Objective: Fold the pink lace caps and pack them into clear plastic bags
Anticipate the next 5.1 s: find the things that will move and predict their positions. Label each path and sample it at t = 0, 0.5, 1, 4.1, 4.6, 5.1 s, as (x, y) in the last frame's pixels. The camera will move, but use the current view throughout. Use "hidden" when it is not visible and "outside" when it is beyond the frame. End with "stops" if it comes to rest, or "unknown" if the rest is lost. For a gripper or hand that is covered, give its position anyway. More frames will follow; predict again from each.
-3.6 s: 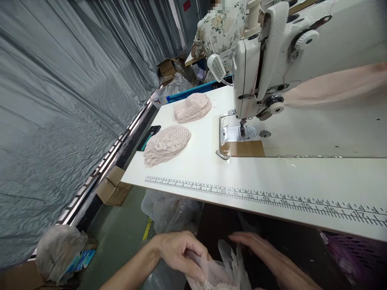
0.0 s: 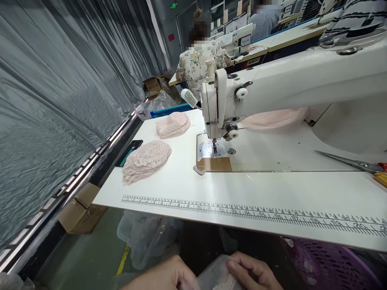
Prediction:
pink lace piece with sheer mesh edge: (221, 279) (222, 274) (220, 282) outside outside outside

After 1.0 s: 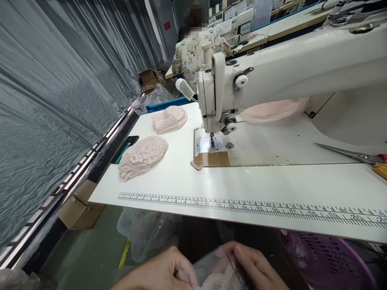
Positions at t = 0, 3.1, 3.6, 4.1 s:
pink lace piece with sheer mesh edge: (218, 274) (208, 283) (209, 286) (216, 285)

